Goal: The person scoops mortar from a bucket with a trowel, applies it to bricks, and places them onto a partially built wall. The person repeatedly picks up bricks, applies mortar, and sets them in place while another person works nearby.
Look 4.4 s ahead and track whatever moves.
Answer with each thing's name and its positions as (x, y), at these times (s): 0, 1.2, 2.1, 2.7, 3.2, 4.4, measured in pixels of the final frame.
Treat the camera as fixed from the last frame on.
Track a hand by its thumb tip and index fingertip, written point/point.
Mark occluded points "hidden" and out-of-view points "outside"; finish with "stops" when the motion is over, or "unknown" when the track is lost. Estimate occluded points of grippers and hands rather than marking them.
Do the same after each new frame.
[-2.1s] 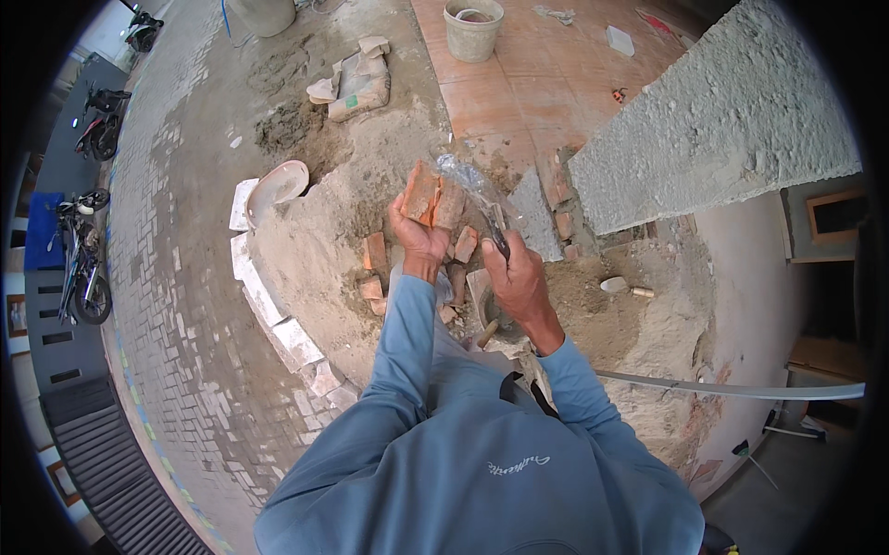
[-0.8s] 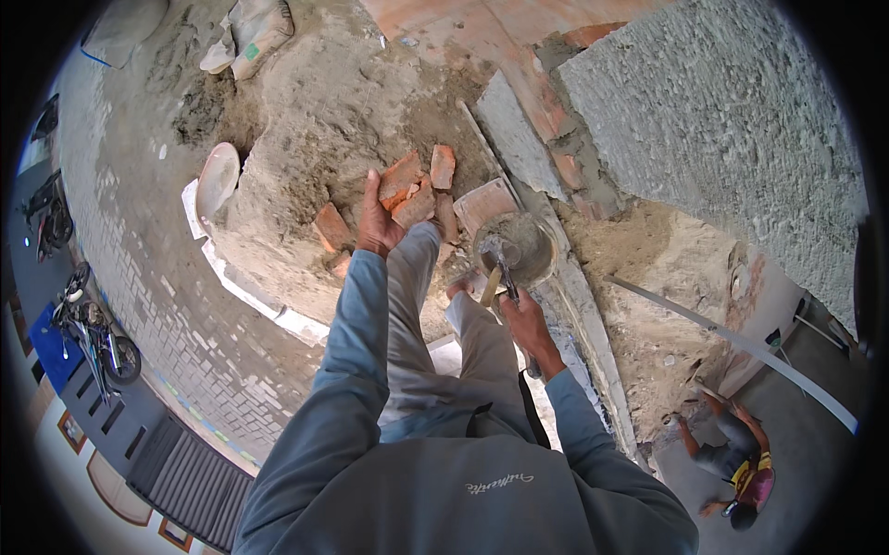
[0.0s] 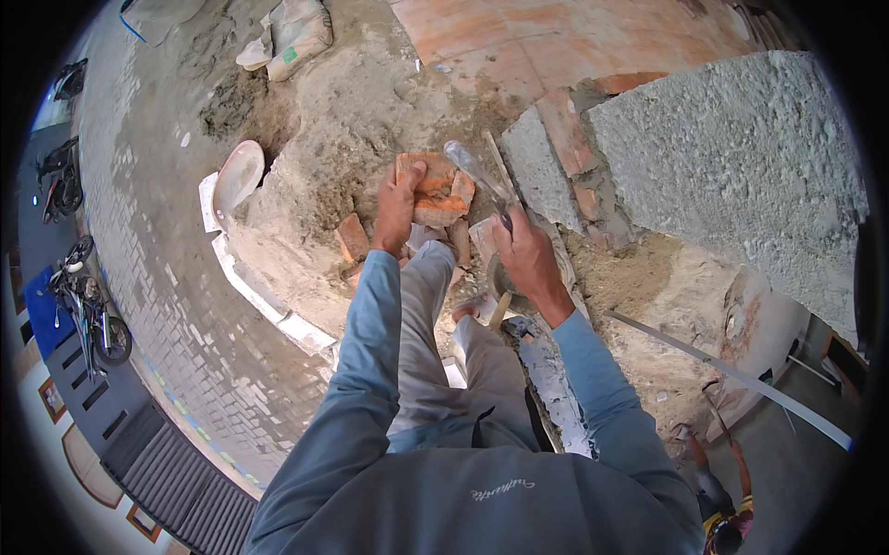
metal hammer: (482, 182) (475, 244) (430, 176) stops
wooden-handled mortar trowel: (501, 304) hidden (517, 288) (514, 288) (590, 299) (619, 289)
small broken brick piece: (439, 210) (420, 291) (449, 324) (457, 299) (464, 313) (681, 233)
broken red brick piece: (429, 172) (447, 188) stops
left hand: (415, 163)/(418, 161) (411, 268)/(433, 272) (443, 321)/(449, 308) (454, 296)/(459, 291) (463, 317)/(462, 301) (682, 251)/(692, 222)
right hand: (504, 231)/(512, 229) (480, 260)/(490, 258) (500, 297)/(509, 299) (501, 312)/(505, 307) (566, 309)/(562, 303) (589, 304)/(573, 304)

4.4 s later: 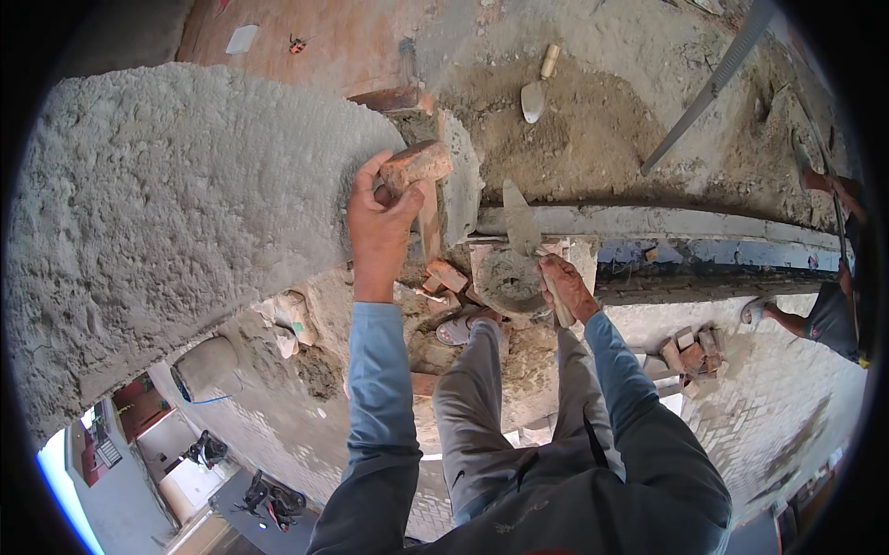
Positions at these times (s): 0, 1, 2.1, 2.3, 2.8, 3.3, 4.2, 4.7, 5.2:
wooden-handled mortar trowel: (524, 229) (573, 287) (441, 173) (438, 166) (474, 254) (536, 276) (506, 231) (425, 208) (527, 261)
small broken brick piece: (418, 165) (411, 138) (412, 133) stops
left hand: (422, 186)/(393, 156) (410, 142)/(394, 123) (407, 146)/(402, 141) (409, 149)/(406, 146) (407, 143)/(403, 142) (449, 319)/(450, 301) (466, 232)/(463, 207) (388, 92)/(381, 93) (381, 94)/(383, 91)
right hand: (544, 258)/(540, 273) (589, 313)/(582, 324) (468, 199)/(449, 217) (457, 194)/(442, 215) (502, 284)/(499, 300) (540, 295)/(545, 292) (520, 279)/(528, 269) (475, 246)/(462, 277) (559, 282)/(546, 303)

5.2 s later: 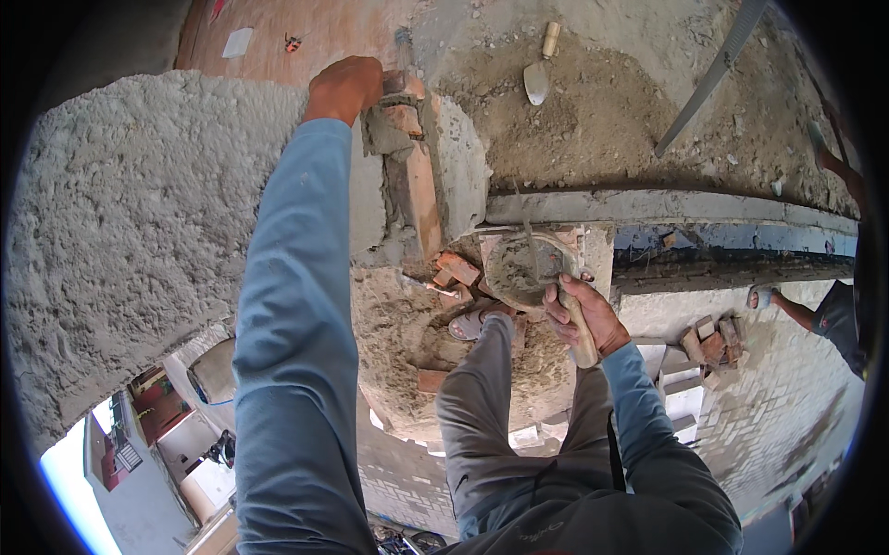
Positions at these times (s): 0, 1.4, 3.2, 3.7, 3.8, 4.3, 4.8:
wooden-handled mortar trowel: (532, 254) (544, 277) (405, 116) (441, 96) (409, 115) (419, 154) (452, 148)
left hand: (364, 84)/(367, 81) (65, 306)/(39, 289) (122, 265)/(120, 240) (106, 240)/(117, 239) (113, 256)/(128, 258) (114, 248)/(126, 250) (125, 268)/(122, 250)
right hand: (568, 275)/(555, 299) (562, 303)/(570, 296) (462, 204)/(470, 171) (472, 120)/(485, 95) (446, 122)/(464, 132) (456, 201)/(482, 195) (454, 196)/(476, 181)

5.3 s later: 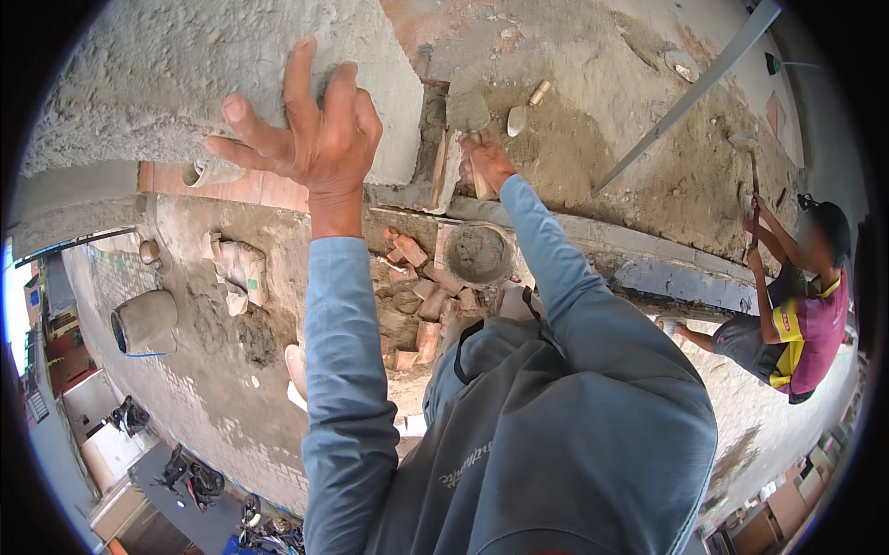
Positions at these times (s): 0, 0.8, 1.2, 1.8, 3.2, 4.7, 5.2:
wooden-handled mortar trowel: (468, 112) (499, 227) (515, 251) (485, 249) (426, 214) (483, 261) (448, 184)
left hand: (333, 83)/(348, 85) (333, 170)/(329, 146) (470, 378)/(461, 376) (527, 380)/(495, 384) (493, 379)/(488, 380) (533, 387)/(499, 384) (529, 379)/(495, 377)
right hand: (458, 148)/(465, 146) (511, 266)/(521, 254) (534, 284)/(542, 268) (510, 255)/(509, 248) (456, 242)/(458, 220) (498, 277)/(505, 273) (475, 225)/(479, 207)

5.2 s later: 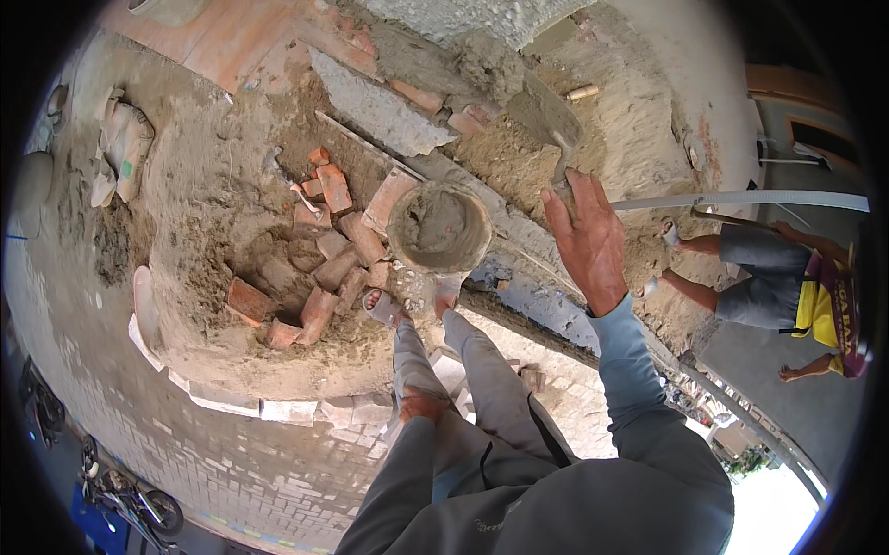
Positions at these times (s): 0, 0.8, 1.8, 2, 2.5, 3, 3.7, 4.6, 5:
wooden-handled mortar trowel: (545, 114) (430, 144) (463, 242) (446, 222) (440, 239) (447, 40) (469, 238) (495, 273) (450, 228)
left hand: (449, 402)/(401, 388) (453, 405)/(405, 391) (452, 403)/(402, 393) (453, 408)/(403, 393) (449, 405)/(399, 391) (449, 398)/(398, 386) (447, 403)/(402, 392) (369, 244)/(359, 256) (374, 241)/(361, 248)
right hand: (552, 195)/(570, 172) (453, 188)/(467, 179) (493, 265)/(499, 260) (451, 247)/(462, 242) (460, 273)/(464, 269) (478, 131)/(500, 112) (502, 295)/(509, 276) (511, 315)/(516, 309) (468, 256)/(474, 243)

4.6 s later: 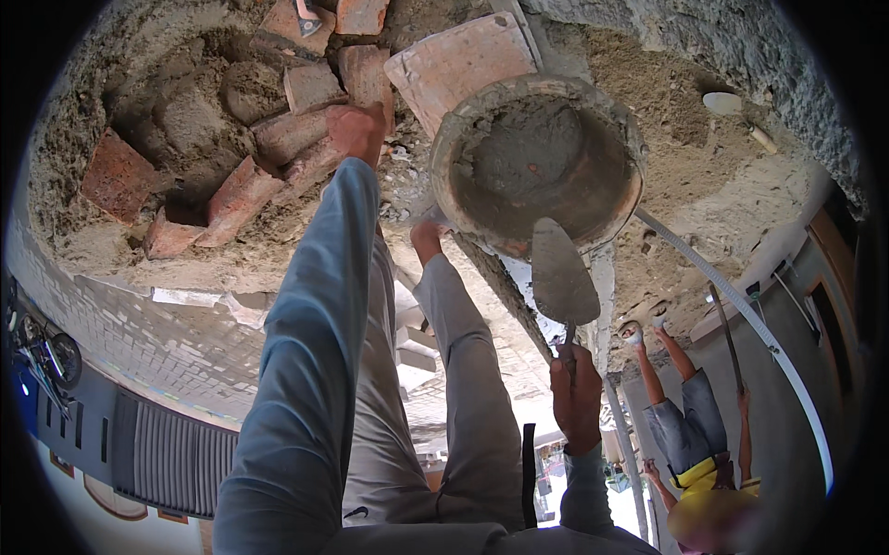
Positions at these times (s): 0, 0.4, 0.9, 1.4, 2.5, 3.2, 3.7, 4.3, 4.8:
wooden-handled mortar trowel: (563, 280) (549, 175) (510, 173) (559, 238) hidden hidden hidden (712, 477) hidden
whole red brick: (367, 86) (376, 89) (333, 146) (311, 233) hidden hidden hidden hidden hidden
left hand: (376, 104)/(350, 114) (388, 105)/(360, 104) (333, 172)/(315, 141) (233, 190)/(302, 131) unknown
right hand: (556, 363)/(563, 352) (552, 242)/(573, 228) (501, 219)/(505, 215) (562, 321)/(552, 316) unknown

